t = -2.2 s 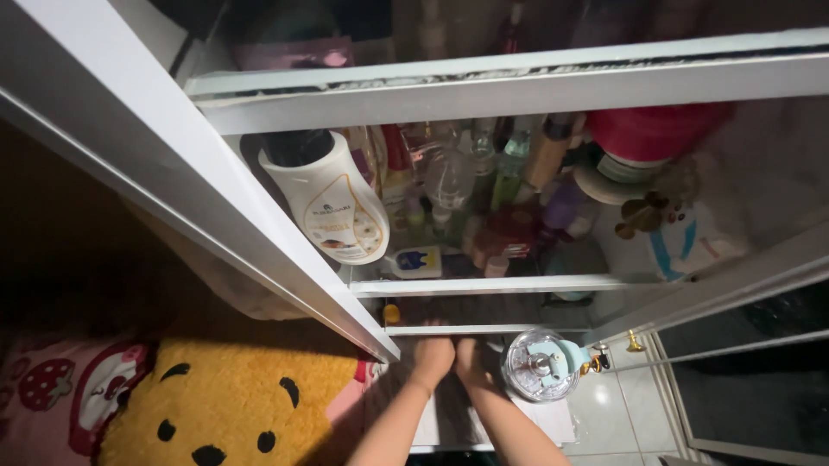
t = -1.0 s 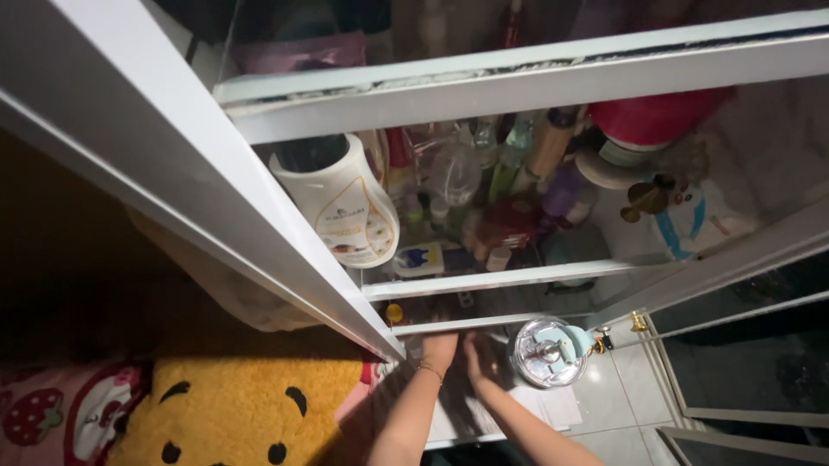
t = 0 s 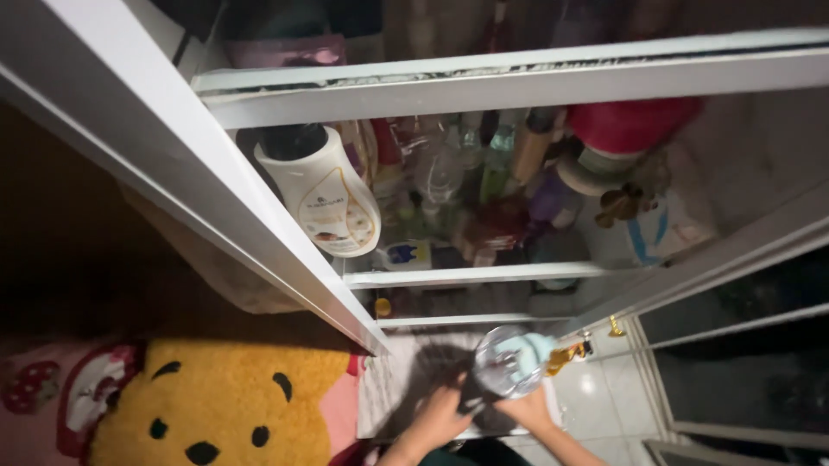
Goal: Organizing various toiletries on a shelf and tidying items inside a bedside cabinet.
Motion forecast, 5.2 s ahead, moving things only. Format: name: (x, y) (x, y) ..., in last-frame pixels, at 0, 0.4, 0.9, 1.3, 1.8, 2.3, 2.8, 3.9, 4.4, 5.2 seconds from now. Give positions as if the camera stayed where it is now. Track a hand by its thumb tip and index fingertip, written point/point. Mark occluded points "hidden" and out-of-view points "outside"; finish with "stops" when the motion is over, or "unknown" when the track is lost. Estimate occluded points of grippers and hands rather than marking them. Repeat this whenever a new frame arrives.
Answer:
light blue tumbler with clear lid: (508, 366) (408, 413) (384, 393) (381, 390) (412, 362) stops
brown patterned handbag: hidden hidden hidden hidden hidden outside outside outside outside (685, 437)
left hand: (472, 411)/(469, 366) (436, 435)/(428, 410) (417, 412)/(379, 405) (413, 408)/(378, 412) (403, 444)/(347, 445) outside outside outside (533, 465)/(536, 460) (540, 454)/(544, 448)
right hand: (491, 396)/(501, 363) (416, 453)/(419, 378) (408, 434)/(380, 363) (408, 432)/(387, 364) (477, 416)/(465, 390) outside/(513, 465) outside outside outside (696, 406)/(707, 404)

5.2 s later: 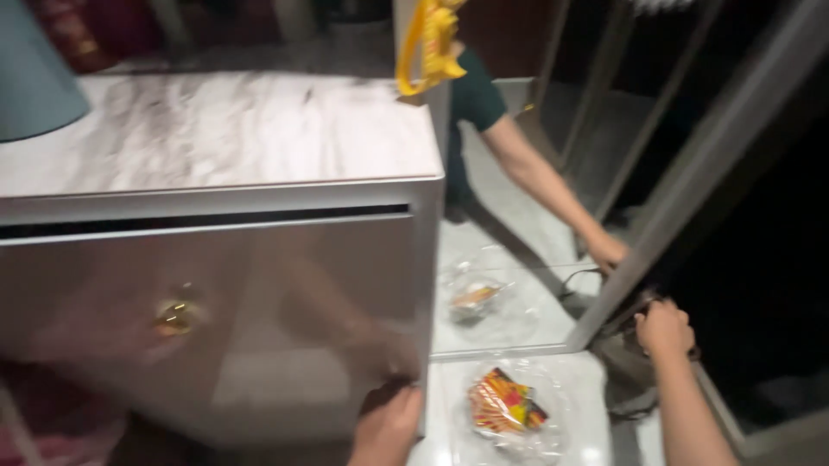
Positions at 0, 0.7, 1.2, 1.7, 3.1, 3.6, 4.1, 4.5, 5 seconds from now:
brown patterned handbag: (632, 356) outside stops
white cabinet door: (246, 408) outside outside outside stops
red Miniso shopping bag: hidden (268, 367) (268, 367) (240, 377) (286, 402) outside outside outside outside
left hand: (410, 411)/(415, 396) outside unknown
right hand: (634, 311)/(647, 305) outside (336, 409)/(343, 394) (330, 364)/(324, 328) (308, 338)/(308, 314) outside/(244, 435) outside (440, 465)/(427, 456) (457, 451)/(460, 427)

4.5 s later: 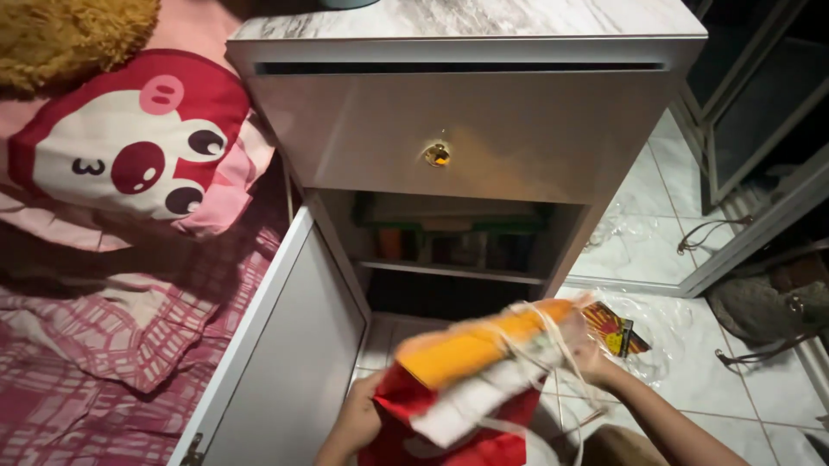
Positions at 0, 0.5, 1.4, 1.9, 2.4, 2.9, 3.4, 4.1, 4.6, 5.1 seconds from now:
red Miniso shopping bag: (464, 395) (497, 365) (499, 354) (494, 341) (488, 333) (490, 345) (492, 341) (510, 342) (500, 335) (536, 410)
stack of worn books with teal cover: hidden hidden hidden hidden (503, 416) (495, 420) (487, 423) (482, 395) (532, 303) (552, 230)
left hand: (402, 399)/(414, 376) (432, 360)/(395, 302) (459, 377)/(462, 365) (476, 386)/(473, 383) unknown
right hand: (559, 368)/(547, 358) (596, 344)/(599, 326) (546, 328)/(546, 318) (527, 328)/(517, 318) (514, 298)/(500, 289) (516, 307)/(496, 297) (519, 373)/(514, 367) (512, 398)/(495, 388) (578, 291)/(532, 266) (653, 235)/(643, 196)

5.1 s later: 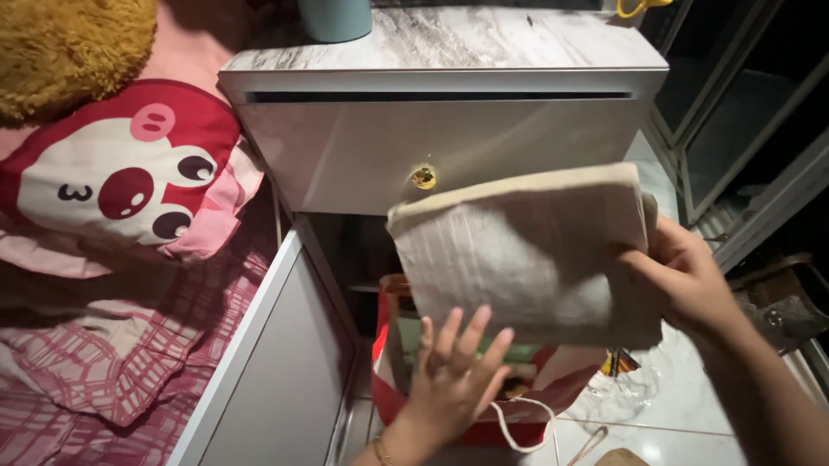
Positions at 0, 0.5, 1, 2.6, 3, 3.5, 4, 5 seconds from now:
red Miniso shopping bag: (486, 375) (486, 375) (486, 375) (474, 430) (474, 422) (476, 426) (456, 425) (448, 313)
stack of worn books with teal cover: (525, 259) (464, 288) (488, 337) (675, 458) (675, 458) (675, 458) (675, 458) hidden
left hand: (501, 365)/(493, 323) (456, 325)/(446, 287) (450, 339)/(419, 305) (404, 448)/(402, 419) (396, 432)/(389, 401) (405, 414)/(393, 421) (375, 416)/(377, 414) (396, 240)/(385, 204)
right hand: (620, 262)/(608, 225) (490, 327)/(482, 261) (533, 319)/(530, 288) outside/(548, 446) (538, 446)/(555, 416) (535, 433)/(562, 431) unknown

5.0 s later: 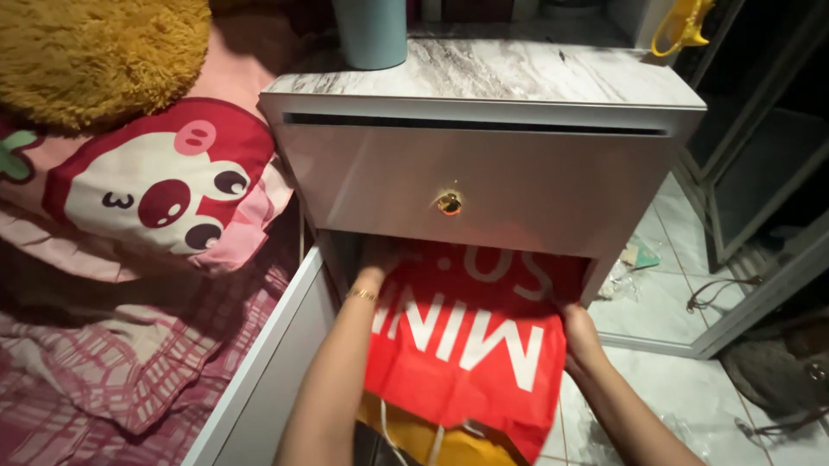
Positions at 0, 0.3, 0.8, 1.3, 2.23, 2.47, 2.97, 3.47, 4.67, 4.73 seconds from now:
red Miniso shopping bag: (464, 343) (439, 305) (437, 267) (468, 269) (482, 250) (469, 251) (477, 245) (477, 236) stops
left hand: (414, 263)/(405, 226) (392, 247)/(389, 219) (388, 304)/(386, 306) (396, 263)/(401, 262) (419, 265)/(391, 256) (402, 280)/(398, 277) (414, 237)/(405, 212) (410, 220)/(410, 197) (428, 198)/(423, 185) (431, 201)/(426, 187)
right hand: (550, 296)/(535, 288) (534, 255)/(534, 239) (518, 254)/(519, 243) (516, 270)/(521, 260) (482, 283)/(478, 281) (504, 274)/(501, 265) (519, 247)/(516, 240) (609, 212)/(592, 191) (497, 173)/(520, 149) (494, 170)/(518, 146)

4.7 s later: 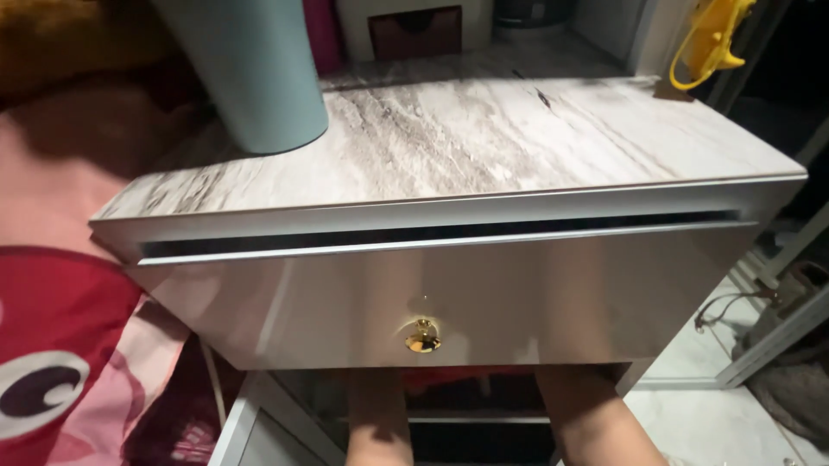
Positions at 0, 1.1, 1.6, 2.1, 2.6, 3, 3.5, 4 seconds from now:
red Miniso shopping bag: (464, 379) (490, 423) stops
stack of worn books with teal cover: hidden hidden hidden outside outside outside outside (502, 350)
left hand: (393, 309)/(385, 291) outside/(559, 462) outside outside outside outside outside (466, 366)/(452, 340)

